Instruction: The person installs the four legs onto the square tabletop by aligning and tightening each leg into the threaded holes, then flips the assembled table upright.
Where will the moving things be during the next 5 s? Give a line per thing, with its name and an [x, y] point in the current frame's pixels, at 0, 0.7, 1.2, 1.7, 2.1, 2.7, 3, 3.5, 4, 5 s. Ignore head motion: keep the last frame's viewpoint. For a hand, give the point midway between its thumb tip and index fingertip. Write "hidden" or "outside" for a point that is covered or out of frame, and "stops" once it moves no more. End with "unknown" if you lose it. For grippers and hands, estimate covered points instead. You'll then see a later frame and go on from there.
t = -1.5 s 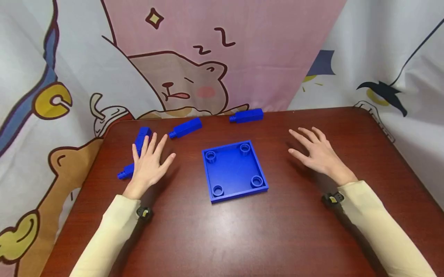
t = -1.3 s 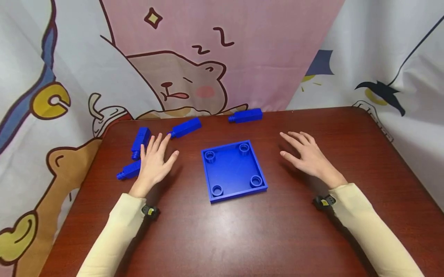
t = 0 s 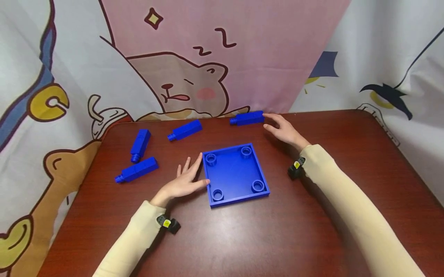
blue threaded table leg: [248, 119] [248, 119] [250, 119] [260, 115] [262, 121] [269, 127] [268, 134] [262, 135] [253, 137] [251, 138]
right hand: [269, 120] [266, 115] [269, 117] [280, 110] [282, 113] [289, 117] [286, 122] [276, 121] [263, 122] [257, 126]

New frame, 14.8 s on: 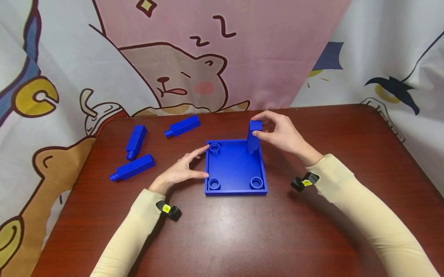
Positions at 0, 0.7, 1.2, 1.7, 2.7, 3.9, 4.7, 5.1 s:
blue threaded table leg: [184, 126] [184, 126] [184, 126] [184, 126] [184, 126] [185, 126] [192, 122] [199, 123]
right hand: [257, 126] [258, 125] [257, 125] [235, 120] [231, 122] [270, 150] [267, 156] [267, 157]

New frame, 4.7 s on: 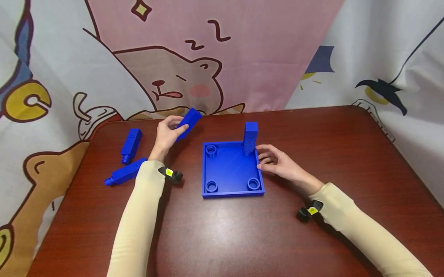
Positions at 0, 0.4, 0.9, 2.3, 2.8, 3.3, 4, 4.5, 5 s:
blue threaded table leg: [188, 125] [195, 126] [207, 130] [210, 137] [209, 142] stops
left hand: [190, 123] [197, 124] [208, 129] [212, 135] [210, 141] [209, 138] [212, 129] [213, 127] [212, 124]

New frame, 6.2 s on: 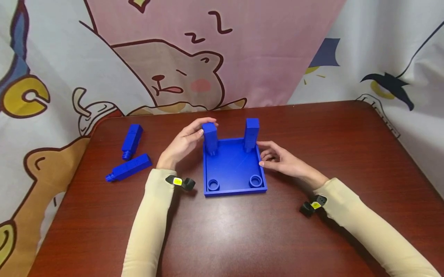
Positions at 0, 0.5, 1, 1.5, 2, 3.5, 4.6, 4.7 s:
left hand: [215, 125] [216, 123] [206, 121] [214, 126] [214, 126] [208, 120] [129, 124] [127, 126]

